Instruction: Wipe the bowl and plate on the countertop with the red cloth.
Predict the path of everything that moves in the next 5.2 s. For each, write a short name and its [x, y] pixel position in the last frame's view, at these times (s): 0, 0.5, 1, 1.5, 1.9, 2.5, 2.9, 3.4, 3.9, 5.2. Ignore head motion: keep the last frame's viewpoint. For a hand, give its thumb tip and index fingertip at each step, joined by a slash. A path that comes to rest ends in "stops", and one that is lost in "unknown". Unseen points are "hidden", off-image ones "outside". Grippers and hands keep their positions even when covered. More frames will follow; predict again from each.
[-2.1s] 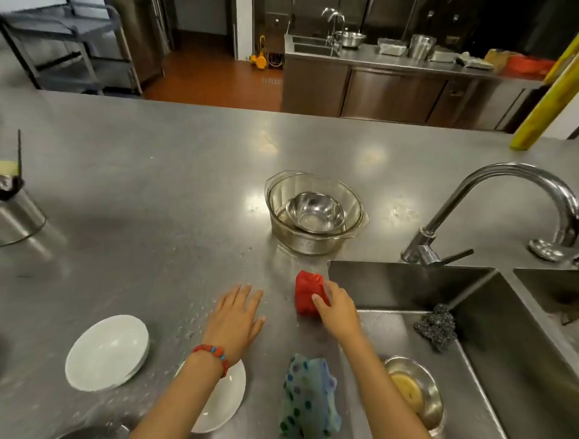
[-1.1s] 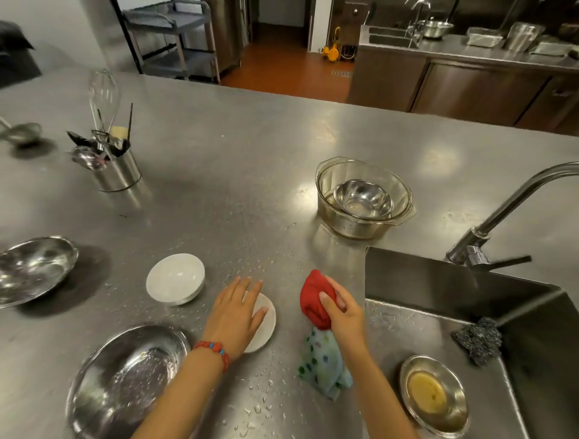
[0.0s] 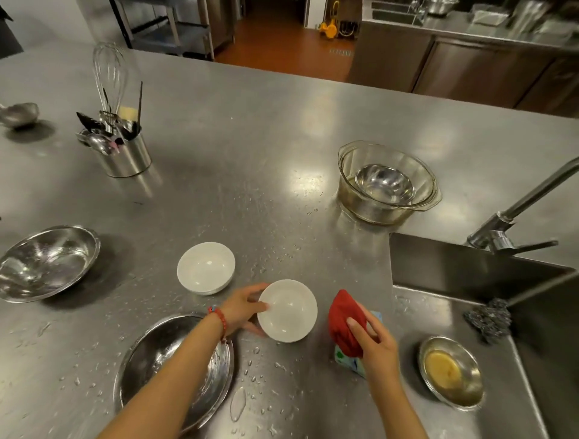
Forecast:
red cloth: [346, 322] [329, 305] [303, 303] [297, 314] [301, 323] [328, 334] [340, 323] [283, 287] [232, 280] [209, 268]
white ceramic bowl: [287, 310] [304, 303] [297, 320] [290, 329] [304, 339] [304, 336] [303, 329] stops
left hand: [268, 307]/[275, 287] [286, 313]/[287, 293] [279, 304]/[287, 290] [270, 310]/[283, 297] [280, 320]/[293, 305] [282, 313]/[291, 306] [278, 311]/[284, 306] [228, 272]/[227, 266] [194, 265]/[196, 255] [181, 259]/[179, 242]
right hand: [347, 319]/[354, 302] [329, 310]/[343, 284] [290, 317]/[291, 293] [290, 329]/[291, 303] [295, 334]/[295, 307] [325, 332]/[326, 314] [335, 323]/[341, 301] [279, 288]/[286, 268] [228, 281]/[234, 265] [199, 275]/[210, 261]

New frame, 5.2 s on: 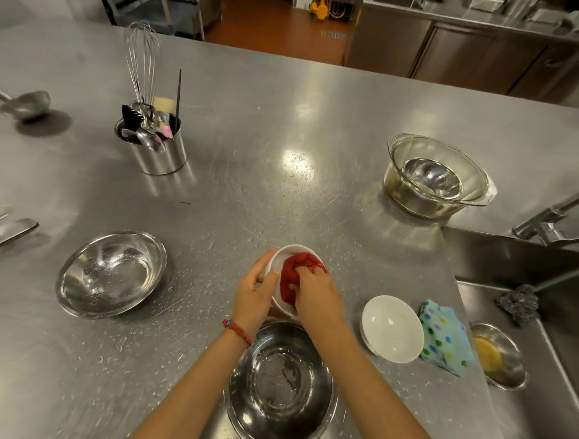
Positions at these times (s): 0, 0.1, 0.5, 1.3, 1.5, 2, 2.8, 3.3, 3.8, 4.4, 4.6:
red cloth: [298, 273] [293, 294] [299, 280] [338, 304] [335, 311] [287, 362] [266, 359] [264, 377] [272, 415] [268, 417] [290, 398]
wide stainless steel dish: [281, 380] [281, 380] [281, 380] [281, 380] [281, 380] [281, 384] [276, 388] [284, 399] [289, 397] [289, 399] [284, 401]
left hand: [277, 267]/[280, 250] [278, 273]/[283, 258] [281, 275]/[282, 257] [268, 271]/[266, 264] [262, 276]/[257, 268] [236, 361]/[239, 367] [229, 361]/[221, 388] [236, 372]/[229, 399] [241, 367]/[235, 395] [238, 369]/[234, 396] [234, 375]/[229, 406]
right hand: [291, 282]/[295, 266] [287, 298]/[288, 286] [292, 286]/[295, 273] [337, 300]/[338, 286] [333, 308]/[334, 292] [279, 374]/[281, 345] [261, 364]/[269, 340] [253, 384]/[263, 358] [263, 426]/[262, 405] [259, 430]/[261, 402] [286, 407]/[291, 384]

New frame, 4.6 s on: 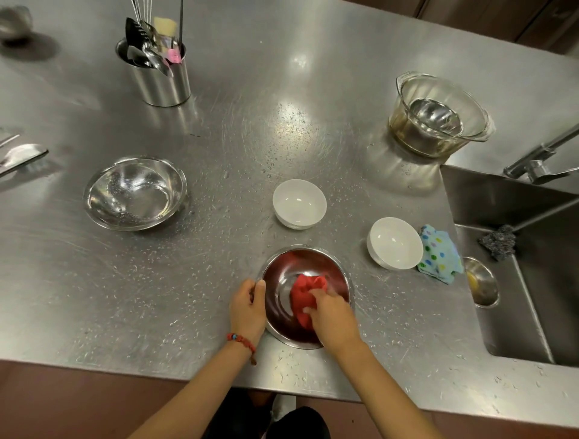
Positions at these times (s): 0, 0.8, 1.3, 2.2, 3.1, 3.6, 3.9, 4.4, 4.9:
red cloth: [307, 298] [286, 247] [350, 281] [297, 309] [152, 228] [134, 188] [149, 195] [147, 180] [132, 181]
wide stainless steel dish: [304, 297] [311, 305] [308, 303] [299, 279] [292, 275] stops
stainless steel bowl: [136, 193] [136, 193] [136, 193] [136, 193] [136, 193] [144, 197] [152, 205] [153, 205] [159, 212]
left hand: [259, 278]/[258, 298] [266, 282]/[264, 299] [264, 283]/[263, 301] [255, 289]/[254, 307] [62, 222]/[73, 217] [92, 188]/[95, 188] [97, 180]/[99, 192] [95, 181]/[84, 194] [97, 183]/[78, 194]
right hand: [305, 304]/[307, 288] [282, 252]/[288, 236] [349, 283]/[357, 270] [290, 310]/[298, 287] [141, 228]/[162, 212] [125, 186]/[144, 174] [137, 200]/[153, 188] [145, 181]/[154, 172] [124, 184]/[134, 175]

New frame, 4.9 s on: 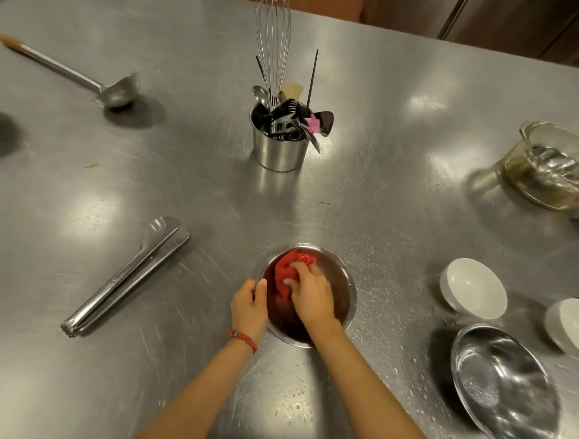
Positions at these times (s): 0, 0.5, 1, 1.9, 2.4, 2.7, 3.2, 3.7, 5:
red cloth: [291, 271] [292, 315] [317, 314] [308, 242] [284, 273] [325, 299] [482, 423] outside outside
left hand: [261, 277]/[257, 298] [262, 279]/[263, 301] [258, 281]/[256, 301] [258, 276]/[254, 295] [258, 277]/[255, 298] [267, 287]/[255, 279] [457, 422]/[424, 370] outside outside
right hand: [287, 276]/[289, 262] [287, 318]/[282, 306] [311, 324]/[313, 302] [305, 245]/[312, 231] [279, 282]/[278, 261] [318, 306]/[323, 284] [486, 436]/[496, 411] outside outside

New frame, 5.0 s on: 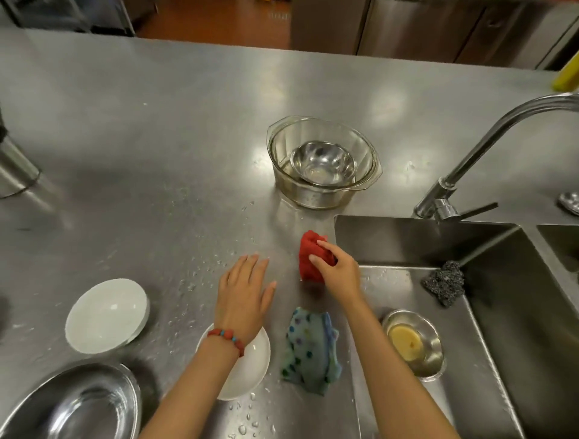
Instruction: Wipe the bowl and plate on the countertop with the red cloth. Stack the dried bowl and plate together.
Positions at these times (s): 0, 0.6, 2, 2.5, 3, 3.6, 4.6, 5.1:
white ceramic bowl: [237, 360] [237, 360] [188, 342] [123, 369] [65, 429] outside [66, 437] outside
white ceramic bowl: [107, 315] [107, 315] [124, 309] [112, 301] [3, 355] [34, 422] [62, 423] outside
wide stainless steel dish: [74, 409] [74, 409] [74, 409] [74, 409] [74, 409] outside outside outside
left hand: [272, 281]/[264, 257] [250, 298]/[239, 272] [77, 324]/[84, 307] [65, 322]/[78, 302] outside outside outside outside
right hand: [309, 256]/[316, 240] [312, 273]/[319, 255] [199, 366]/[209, 341] [149, 381]/[147, 357] [95, 426]/[101, 399] [131, 406]/[145, 395] [129, 417]/[117, 417] outside

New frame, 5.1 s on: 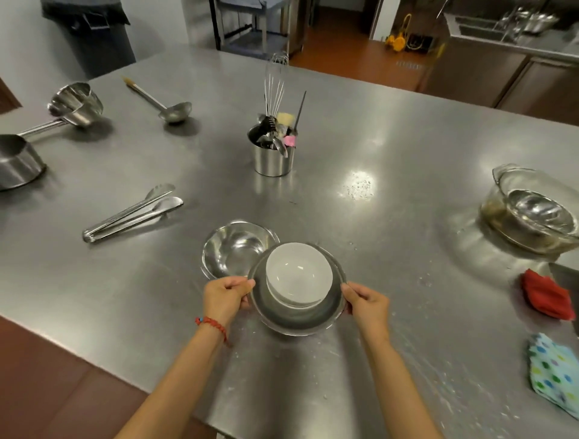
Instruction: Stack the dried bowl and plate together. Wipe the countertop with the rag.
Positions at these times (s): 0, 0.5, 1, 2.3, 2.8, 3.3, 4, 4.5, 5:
white ceramic bowl: [299, 281] [246, 244] [243, 247] [212, 220] stops
white ceramic bowl: [299, 272] [246, 237] [244, 241] [214, 209] stops
wide stainless steel dish: [297, 289] [242, 250] [240, 253] [214, 223] stops
blue polka-dot rag: [555, 373] [555, 373] [555, 373] [555, 373] [555, 373] [547, 367] [455, 346] [441, 329] [434, 320]
left hand: [251, 282]/[254, 283] [203, 241]/[202, 240] [204, 242]/[201, 241] [205, 235]/[203, 226] [364, 302]/[347, 303] [480, 344]/[457, 334] [434, 320]/[402, 324] [376, 333]/[371, 307] [388, 313]/[382, 290]
right hand: [341, 289]/[337, 298] [280, 250]/[278, 260] [275, 251]/[274, 249] [268, 243]/[274, 237] [418, 324]/[424, 310] [564, 373]/outside [471, 343]/[479, 335] [429, 328]/[433, 310] [431, 323]/[426, 305]

